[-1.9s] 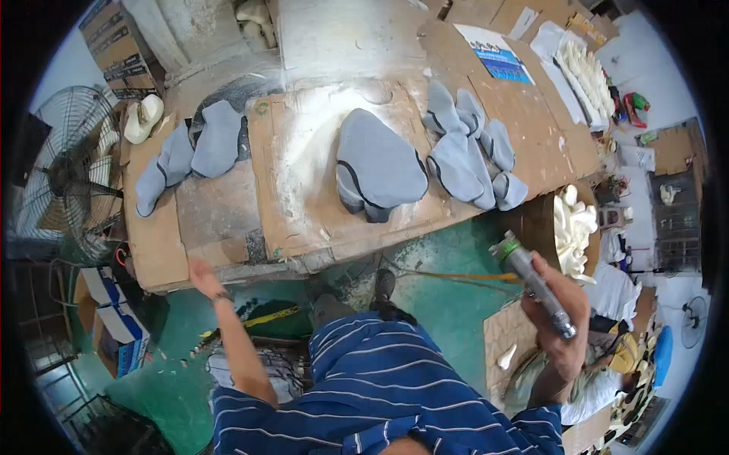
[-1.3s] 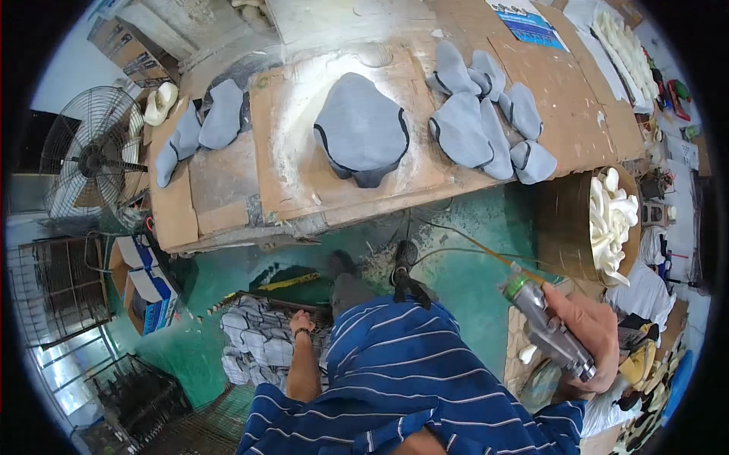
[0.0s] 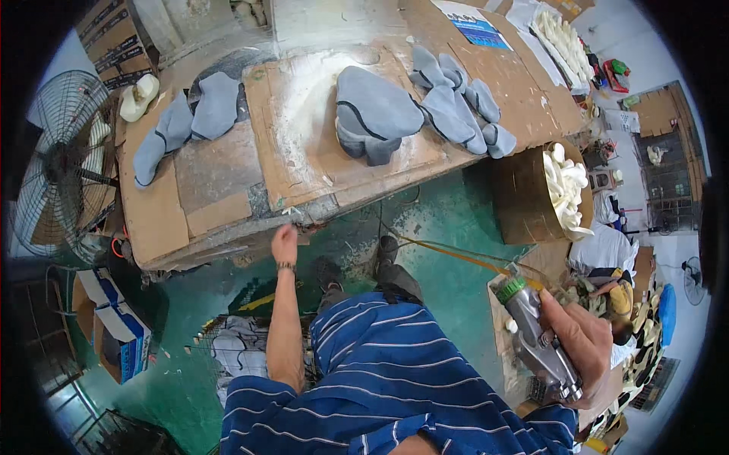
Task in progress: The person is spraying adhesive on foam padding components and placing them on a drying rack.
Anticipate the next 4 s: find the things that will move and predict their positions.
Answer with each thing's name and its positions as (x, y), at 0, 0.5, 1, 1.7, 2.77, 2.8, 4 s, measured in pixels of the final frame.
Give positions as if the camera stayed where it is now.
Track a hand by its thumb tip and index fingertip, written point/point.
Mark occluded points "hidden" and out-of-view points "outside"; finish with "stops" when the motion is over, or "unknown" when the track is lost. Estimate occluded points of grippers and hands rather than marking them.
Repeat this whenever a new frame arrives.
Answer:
metal spray gun with green collar: (538, 338) (560, 312) (564, 273) (576, 216) (570, 172) (571, 176) (589, 200)
left hand: (293, 229)/(289, 224) (365, 111)/(359, 98) (355, 108)/(350, 98) (349, 112)/(344, 96) (323, 313)/(317, 308) (322, 312)/(316, 307) (366, 123)/(360, 112)
right hand: (528, 350)/(548, 290) (555, 322)/(563, 277) (562, 285)/(565, 242) (577, 232)/(571, 196) (569, 190)/(562, 152) (572, 194)/(565, 155) (593, 215)/(583, 180)

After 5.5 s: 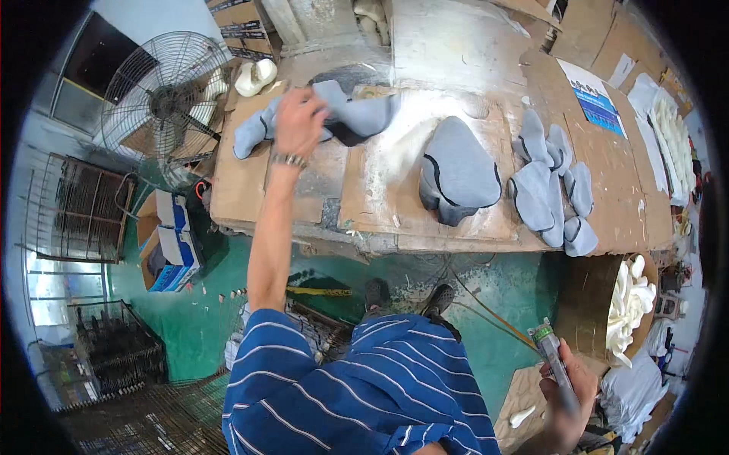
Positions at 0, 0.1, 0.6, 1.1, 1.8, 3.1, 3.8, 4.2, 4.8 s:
metal spray gun with green collar: (555, 364) (552, 366) (568, 351) (580, 353) (566, 361) (434, 408) (459, 449) (537, 414) (599, 355)
grey foam pad with black trim: (355, 114) (329, 138) (306, 172) (313, 174) stops
left hand: (326, 112)/(324, 106) (301, 146)/(300, 140) (287, 201)/(278, 184) (323, 284)/(321, 273) (433, 175)/(421, 160) (343, 227)/(350, 220) (410, 183)/(411, 170) (427, 165)/(427, 149) (363, 247)/(357, 238)
right hand: (544, 388)/(565, 343) (541, 387)/(562, 343) (557, 372)/(577, 324) (573, 377)/(589, 321) (556, 380)/(580, 329) (430, 419)/(454, 370) (451, 454)/(482, 424) (527, 427)/(554, 386) (590, 367)/(607, 330)

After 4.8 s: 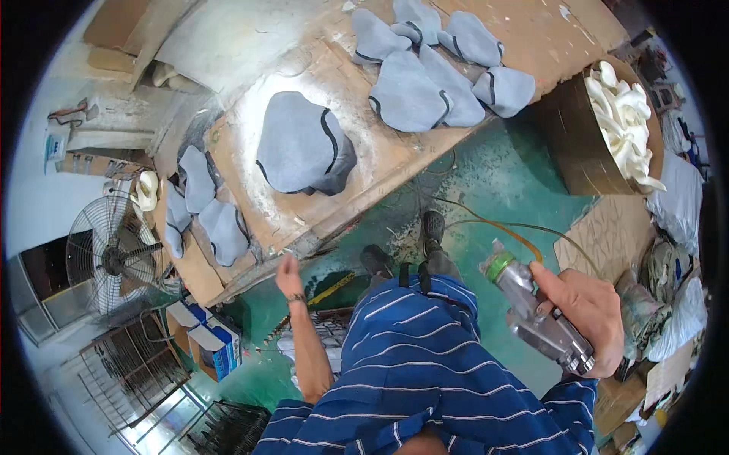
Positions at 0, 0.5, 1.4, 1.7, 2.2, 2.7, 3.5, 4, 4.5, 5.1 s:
metal spray gun with green collar: (535, 313) (509, 241) (503, 299) (502, 340) (562, 293) (500, 334) (335, 324) (365, 338) (459, 330) (275, 379)
grey foam pad with black trim: (296, 142) (296, 142) (296, 142) (296, 142) (291, 139) (272, 136) (209, 260) stops
left hand: (294, 259)/(288, 254) (341, 316)/(344, 315) (306, 253)/(301, 246) (274, 225)/(267, 217) (279, 174)/(271, 168) (237, 153)/(231, 150) (215, 281)/(210, 280) (230, 296)/(220, 291) (332, 321)/(330, 313) (324, 302)/(324, 295)
right hand: (531, 329)/(533, 267) (508, 271)/(493, 182) (492, 333)/(490, 246) (499, 361)/(504, 272) (557, 347)/(555, 244) (493, 366)/(493, 283) (347, 352)/(318, 278) (379, 364)/(354, 274) (460, 354)/(440, 268) (288, 399)/(257, 344)

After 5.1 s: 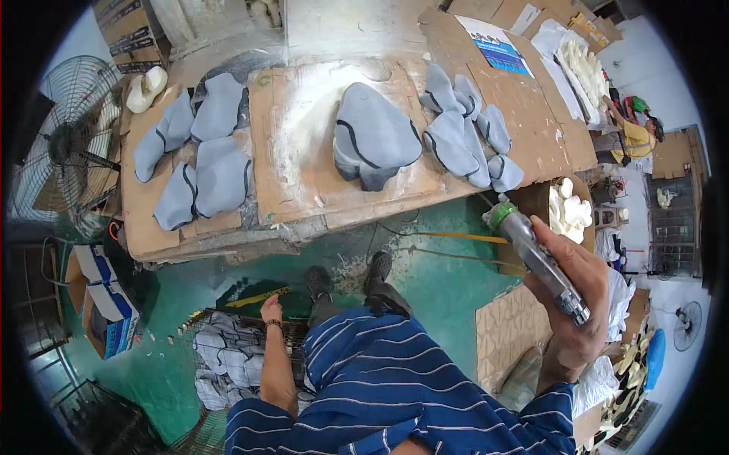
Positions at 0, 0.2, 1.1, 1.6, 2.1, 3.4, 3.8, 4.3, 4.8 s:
metal spray gun with green collar: (535, 259) (501, 321) (538, 342) (575, 278) (585, 229) (584, 245) (582, 259) (591, 246) (583, 239)
left hand: (274, 302)/(276, 295) (274, 297)/(276, 289) (349, 144)/(337, 127) (335, 147)/(320, 126) (331, 151)/(309, 136) (324, 191)/(313, 185) (317, 170)/(312, 165) (361, 149)/(357, 136) (367, 134)/(360, 124)
right hand: (528, 287)/(537, 224) (497, 337)/(508, 269) (526, 356)/(536, 312) (559, 302)/(566, 263) (572, 246)/(575, 210) (573, 257)/(578, 216) (570, 268)/(577, 228) (598, 263)/(581, 224) (579, 252)/(574, 217)

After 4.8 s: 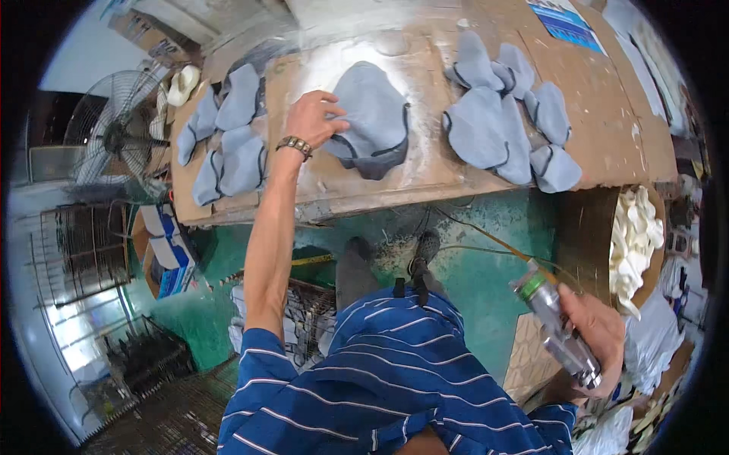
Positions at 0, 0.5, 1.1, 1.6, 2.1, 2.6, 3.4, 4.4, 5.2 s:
metal spray gun with green collar: (557, 329) (442, 356) (244, 197) (296, 106) (285, 115) (291, 125) stops
grey foam pad with black trim: (243, 160) (243, 160) (243, 160) (243, 160) (243, 160) (243, 160) (243, 160) (212, 159) (153, 283)
grey foam pad with black trim: (207, 179) (207, 179) (207, 179) (207, 179) (207, 179) (207, 179) (207, 179) (209, 189) (177, 291)
grey foam pad with black trim: (367, 110) (359, 107) (174, 163) (160, 284) (223, 337) (216, 314) (196, 290) (192, 289) (233, 342)
left hand: (343, 124)/(338, 114) (340, 122)/(337, 115) (165, 174)/(162, 169) (169, 300)/(165, 301) (232, 344)/(234, 348) (221, 320)/(224, 323) (203, 309)/(201, 308) (198, 309)/(199, 311) (240, 355)/(245, 357)
right hand: (550, 341)/(563, 283) (445, 367)/(449, 301) (256, 222)/(260, 176) (305, 126)/(306, 105) (286, 146)/(289, 131) (281, 194)/(284, 195) (261, 186)/(271, 201) (207, 170)/(215, 171) (157, 283)/(165, 279)

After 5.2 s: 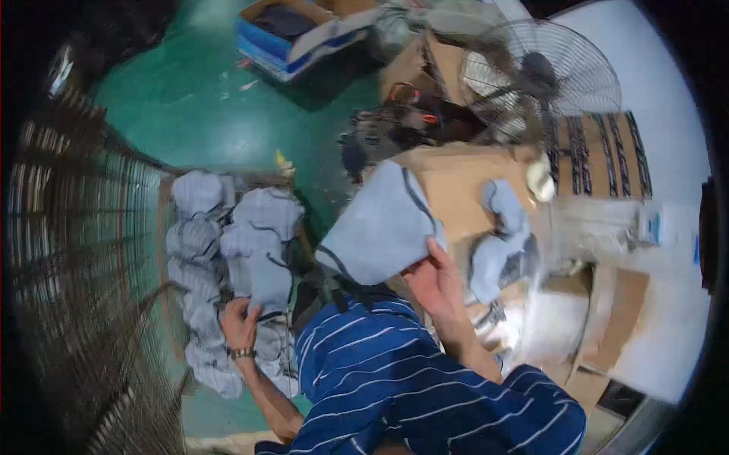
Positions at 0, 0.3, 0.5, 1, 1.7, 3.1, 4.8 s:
grey foam pad with black trim: (436, 233) (394, 214) (311, 196) (192, 191) stops
grey foam pad with black trim: (379, 227) (351, 230) (293, 223) (203, 226) (200, 228) (217, 235) (202, 236)
grey foam pad with black trim: (265, 282) (249, 292) (219, 289) (183, 267) (191, 276) (194, 270) (194, 270)
left hand: (258, 308)/(248, 306) (257, 314)/(247, 312) (224, 309)/(215, 308) (208, 291)/(196, 285) (191, 298)/(178, 306) (175, 241)/(179, 241) (168, 242)/(168, 244)
right hand: (434, 243)/(418, 230) (390, 218)/(382, 216) (299, 200)/(298, 203) (200, 211)/(213, 212) (358, 242)/(358, 243) (227, 227)/(228, 228) (215, 227)/(220, 228)

